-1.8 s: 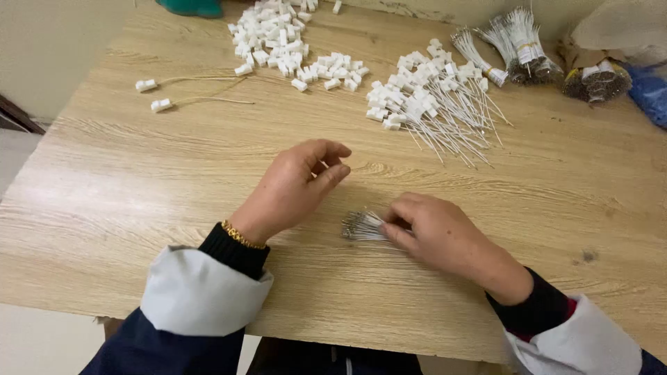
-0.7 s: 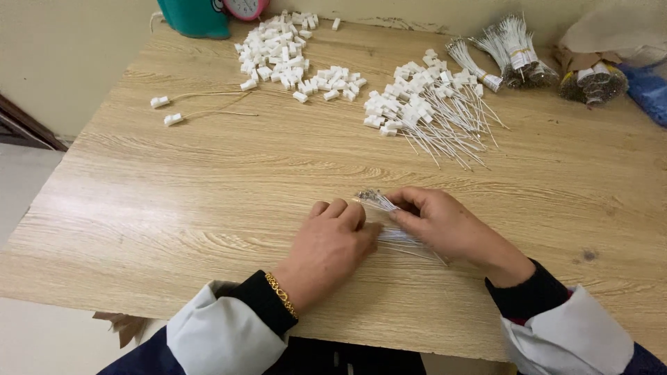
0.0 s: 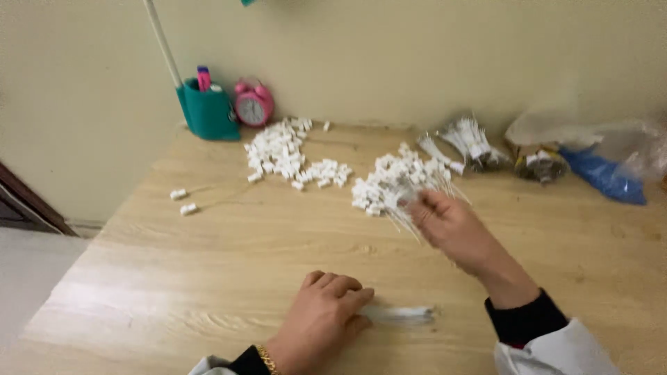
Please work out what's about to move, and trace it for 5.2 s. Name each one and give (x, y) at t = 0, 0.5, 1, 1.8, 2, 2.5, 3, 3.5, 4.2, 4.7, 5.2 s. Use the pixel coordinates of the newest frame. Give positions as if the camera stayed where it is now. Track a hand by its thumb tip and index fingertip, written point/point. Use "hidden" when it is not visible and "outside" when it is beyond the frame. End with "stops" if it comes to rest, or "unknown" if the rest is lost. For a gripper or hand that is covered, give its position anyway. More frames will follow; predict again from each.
bunch of white wires with metal tips: (411, 198) (357, 192) (369, 145) (376, 153) (396, 156) (418, 156) (386, 178) (377, 196) (380, 197) (383, 203) (381, 204)
small heap of white plastic connectors: (324, 174) (324, 174) (283, 128) (266, 178) (303, 196) stops
left hand: (371, 323)/(373, 295) (347, 158)/(368, 147) (312, 124)/(309, 104) (321, 172)/(322, 161) (387, 143)/(383, 136) (368, 197)/(356, 204) (351, 177)/(357, 174) (352, 202)/(355, 202) (330, 223)/(335, 220) (337, 217)/(339, 210) (340, 208)/(352, 205)
right hand: (408, 205)/(398, 208) (347, 201)/(349, 212) (376, 157)/(367, 169) (371, 162)/(385, 177) (382, 167)/(385, 182) (413, 164)/(394, 171) (377, 185)/(391, 203) (370, 202)/(375, 212) (371, 204)/(376, 210) (374, 214)/(376, 212) (374, 215)/(380, 218)

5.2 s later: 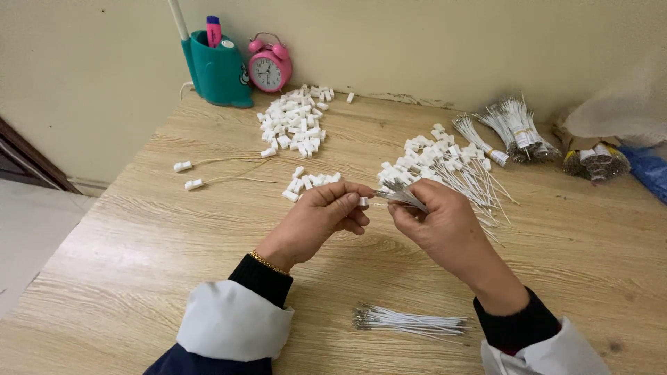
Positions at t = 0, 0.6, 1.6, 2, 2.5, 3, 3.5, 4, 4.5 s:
bunch of white wires with metal tips: (405, 197) (399, 201) (430, 176) (400, 187) (397, 195) (396, 195) (399, 192) (407, 188) (414, 191)
white plastic connector: (363, 201) (372, 206) (380, 221) stops
left hand: (356, 196)/(370, 193) (366, 202)/(371, 199) (387, 221)/(390, 206) (349, 206)/(347, 194) (360, 199)/(364, 188) (370, 199)/(371, 198) (372, 197)/(372, 197) (362, 202)/(368, 179) (356, 194)/(371, 188)
right hand: (395, 208)/(402, 213) (386, 210)/(391, 215) (424, 180)/(426, 195) (399, 195)/(401, 211) (387, 202)/(397, 220) (389, 201)/(389, 213) (391, 200)/(390, 205) (399, 200)/(401, 208) (402, 202)/(405, 208)

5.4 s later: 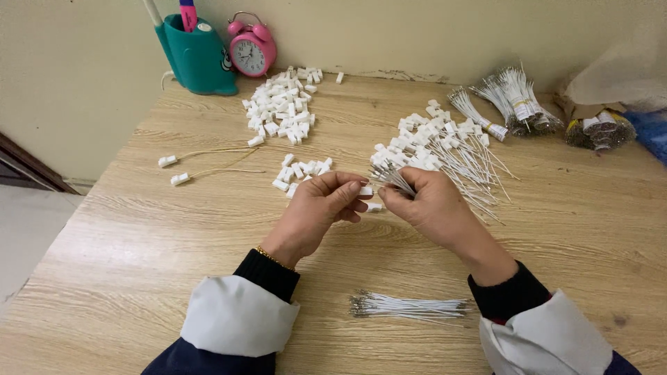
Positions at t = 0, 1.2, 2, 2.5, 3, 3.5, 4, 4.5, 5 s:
bunch of white wires with metal tips: (397, 180) (410, 161) (402, 172) (405, 171) (402, 175) (403, 176) (403, 176) (402, 179) (394, 182)
white plastic connector: (366, 191) (382, 228) stops
left hand: (357, 183)/(364, 182) (351, 194)/(352, 184) (347, 185)/(351, 178) (355, 173)/(363, 175) (354, 172)/(364, 176) (351, 170)/(360, 175) (353, 173)/(362, 177) (355, 173)/(364, 178) (362, 177)/(368, 181)
right hand: (384, 193)/(391, 201) (400, 168)/(401, 178) (387, 183)/(391, 188) (390, 187)/(392, 184) (389, 191)/(391, 190) (393, 188)/(391, 190) (393, 190)/(394, 193) (391, 191)/(396, 195) (383, 197)/(389, 197)

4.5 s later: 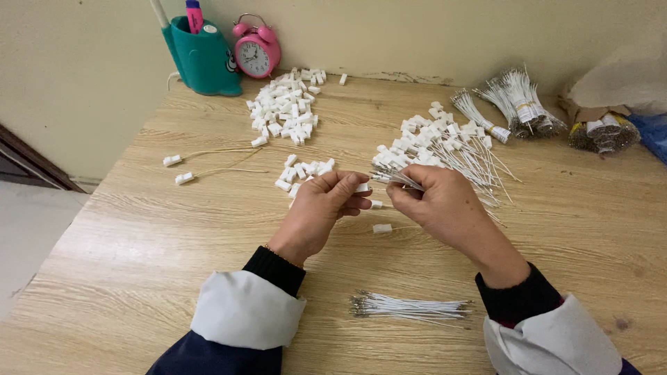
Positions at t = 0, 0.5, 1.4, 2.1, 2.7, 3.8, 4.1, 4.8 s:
white plastic connector: (362, 187) (366, 191) (369, 202) (378, 214) stops
white plastic connector: hidden hidden hidden hidden hidden hidden (343, 156) (360, 179)
left hand: (356, 173)/(365, 178) (363, 177)/(369, 181) (374, 185)/(374, 187) (377, 185)/(376, 186) (372, 188)/(376, 188) (329, 176)/(325, 169) (349, 168)/(345, 159) (360, 180)/(358, 170)
right hand: (392, 191)/(396, 195) (384, 197)/(389, 197) (407, 188)/(401, 186) (393, 190)/(401, 210) (387, 190)/(387, 194) (391, 190)/(390, 188) stops

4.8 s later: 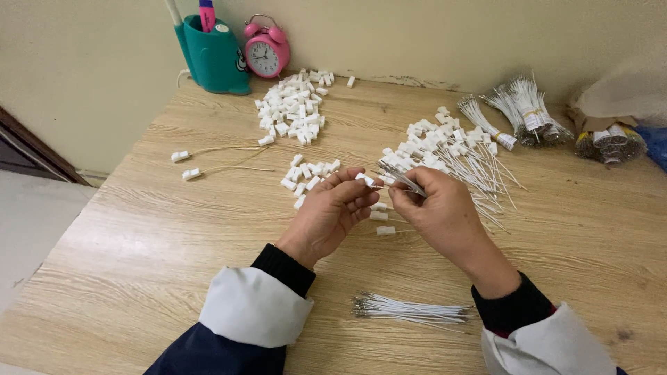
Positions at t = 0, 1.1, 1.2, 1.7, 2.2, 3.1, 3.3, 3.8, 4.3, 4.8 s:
bunch of white wires with metal tips: (404, 181) (401, 187) (401, 187) (398, 186) (414, 171) (397, 185) (398, 181) (395, 181) (400, 180) (403, 176)
white plastic connector: (365, 180) (373, 184) (373, 184) (374, 184) (375, 208) stops
left hand: (365, 182)/(363, 172) (372, 186)/(368, 175) (374, 186)/(370, 176) (377, 187)/(370, 179) (382, 211)/(375, 195) (372, 174)/(375, 170) (372, 175)/(374, 170) (396, 193)/(398, 183) (390, 193)/(392, 190) (341, 172)/(344, 143)
right hand: (392, 192)/(396, 190) (391, 192)/(396, 189) (391, 191)/(395, 189) (389, 194)/(389, 189) (410, 174)/(407, 199) (393, 190)/(396, 208) (393, 185)/(391, 205) (390, 194)/(382, 193) (400, 194)/(395, 209) (397, 189)/(400, 200)

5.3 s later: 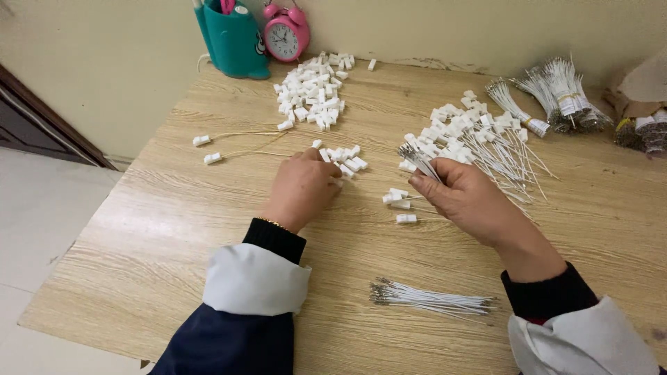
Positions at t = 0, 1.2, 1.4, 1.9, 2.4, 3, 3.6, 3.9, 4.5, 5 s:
bunch of white wires with metal tips: (422, 164) (427, 171) (430, 171) (424, 173) (421, 177) (423, 178) (412, 183) (431, 161) (419, 174) (422, 162)
white plastic connector: hidden (380, 174) (381, 174) (386, 177) (385, 177) (385, 177) (389, 184) (389, 195) (388, 211) (388, 211)
left hand: (334, 189)/(337, 178) (385, 187)/(386, 167) (386, 187)/(387, 167) (394, 186)/(394, 168) (393, 187)/(392, 170) (392, 189)/(392, 169) (400, 193)/(397, 178) (395, 201)/(396, 187) (395, 169)/(396, 166) (391, 169)/(393, 177)
right hand: (414, 178)/(417, 187) (413, 183)/(418, 178) (416, 181)/(419, 176) (413, 182)/(418, 178) (410, 187)/(411, 182) (415, 185)/(413, 183) (411, 190)/(406, 187) (431, 174)/(428, 176) (418, 182)/(425, 204) (420, 174)/(415, 181)

